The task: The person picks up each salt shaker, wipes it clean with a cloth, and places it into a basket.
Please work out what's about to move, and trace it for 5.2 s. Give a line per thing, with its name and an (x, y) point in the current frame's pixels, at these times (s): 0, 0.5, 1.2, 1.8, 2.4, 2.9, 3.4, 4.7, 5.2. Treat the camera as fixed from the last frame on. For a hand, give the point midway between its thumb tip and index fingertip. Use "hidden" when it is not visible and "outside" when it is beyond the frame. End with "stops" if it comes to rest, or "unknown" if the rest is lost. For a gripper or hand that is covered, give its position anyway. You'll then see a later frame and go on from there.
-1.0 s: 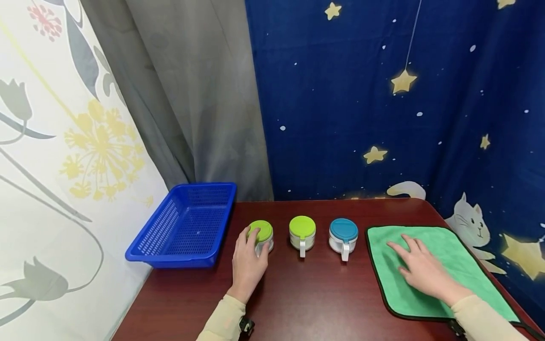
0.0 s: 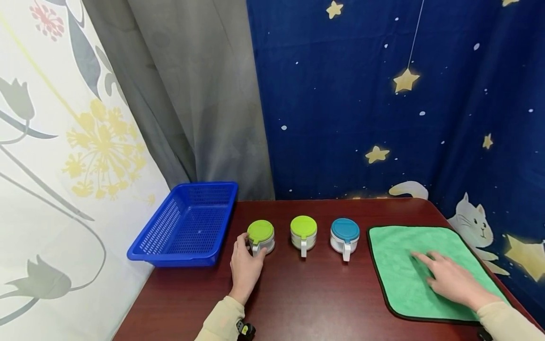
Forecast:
green-lidded salt shaker: (261, 236) (261, 235) (261, 237) (258, 235) (257, 235) (256, 234) (256, 234) (266, 231) (271, 230)
green cleaning cloth: (433, 272) (433, 272) (431, 274) (432, 274) (434, 278) (428, 267) (415, 254) (358, 241) (333, 239)
right hand: (415, 269) (420, 275) (425, 279) (433, 279) (434, 264) (433, 254) (428, 246) (366, 237) (333, 230)

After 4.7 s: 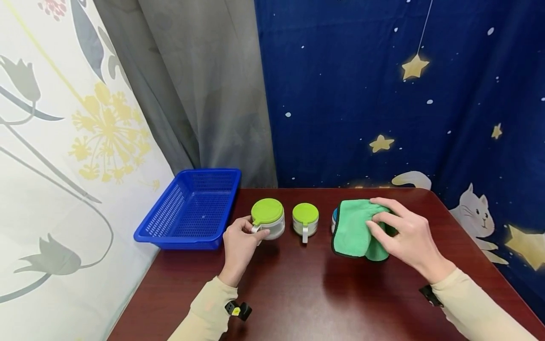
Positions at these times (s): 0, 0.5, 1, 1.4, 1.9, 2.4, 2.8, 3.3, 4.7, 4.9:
green-lidded salt shaker: (268, 218) (274, 217) (281, 221) (282, 225) (284, 226) (282, 221) (279, 217) (280, 218) (283, 230) (283, 229)
green cleaning cloth: (359, 229) (335, 227) (311, 240) (304, 241) (302, 241) (299, 238) (301, 241) (301, 243) (309, 239) (309, 239)
left hand: (257, 232) (262, 232) (270, 237) (274, 240) (278, 242) (275, 239) (269, 234) (269, 234) (272, 246) (271, 245)
right hand: (367, 226) (335, 218) (303, 223) (294, 225) (291, 229) (290, 233) (291, 245) (293, 249) (308, 228) (308, 232)

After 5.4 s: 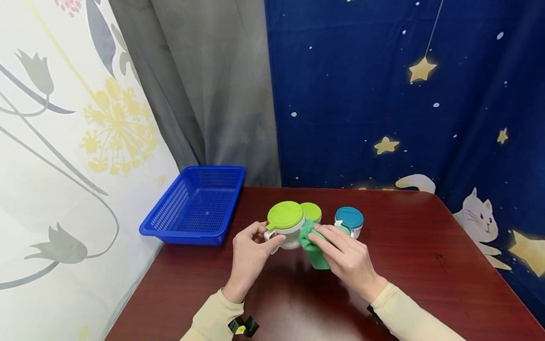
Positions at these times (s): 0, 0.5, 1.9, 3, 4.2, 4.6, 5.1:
green-lidded salt shaker: (286, 224) (287, 226) (289, 231) (291, 230) (290, 234) (292, 231) (298, 235)
green cleaning cloth: (315, 244) (315, 248) (321, 247) (321, 247) (321, 247) (324, 246) (329, 244)
left hand: (273, 238) (272, 240) (270, 245) (273, 244) (270, 250) (272, 244) (279, 246)
right hand: (310, 242) (314, 241) (318, 238) (320, 237) (318, 237) (321, 234) (326, 233)

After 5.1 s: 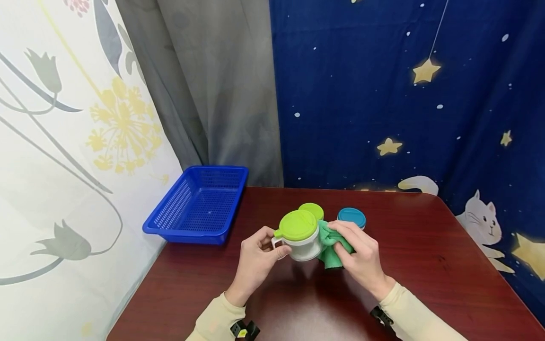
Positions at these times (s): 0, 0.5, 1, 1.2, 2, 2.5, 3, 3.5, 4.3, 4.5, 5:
green-lidded salt shaker: (301, 234) (299, 235) (299, 240) (298, 238) (296, 238) (297, 244) (301, 249) (299, 249) (300, 247) (300, 247) (305, 252)
green cleaning cloth: (332, 243) (331, 238) (326, 233) (326, 238) (326, 249) (324, 238) (325, 234) (326, 258) (328, 255) (328, 251) (322, 231)
left hand: (282, 245) (278, 249) (279, 253) (277, 252) (275, 251) (276, 258) (279, 261) (277, 260) (277, 259) (277, 260) (281, 263)
right hand: (329, 232) (329, 226) (323, 223) (321, 228) (321, 235) (322, 225) (320, 224) (317, 239) (321, 237) (321, 234) (317, 223)

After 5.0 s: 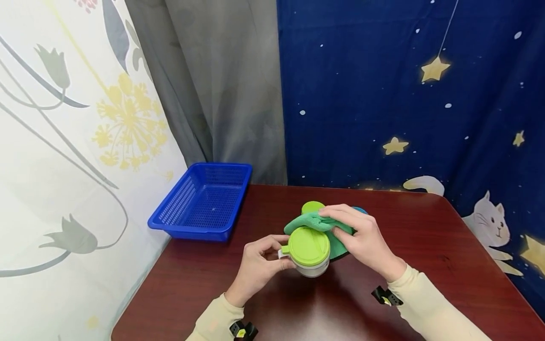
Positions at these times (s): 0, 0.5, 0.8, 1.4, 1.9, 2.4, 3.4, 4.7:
green-lidded salt shaker: (309, 251) (308, 252) (309, 253) (302, 245) (290, 235) (295, 237) (297, 240) (298, 245)
green cleaning cloth: (327, 230) (335, 254) (334, 257) (330, 251) (325, 245) (321, 233) (309, 233) (304, 233)
left hand: (285, 261) (282, 262) (282, 263) (278, 257) (274, 248) (279, 249) (282, 252) (285, 254)
right hand: (322, 221) (314, 234) (314, 237) (317, 232) (319, 230) (313, 223) (305, 234) (297, 244)

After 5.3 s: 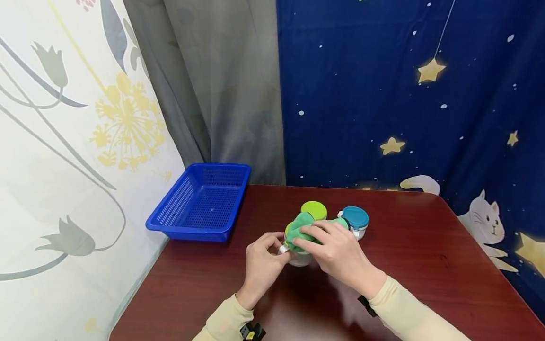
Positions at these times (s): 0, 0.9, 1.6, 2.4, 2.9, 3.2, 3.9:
green cleaning cloth: (301, 231) (319, 232) (303, 232) (321, 229) (320, 229) (312, 232) (301, 234)
right hand: (297, 244) (313, 231) (297, 246) (315, 229) (313, 230) (306, 234) (295, 241)

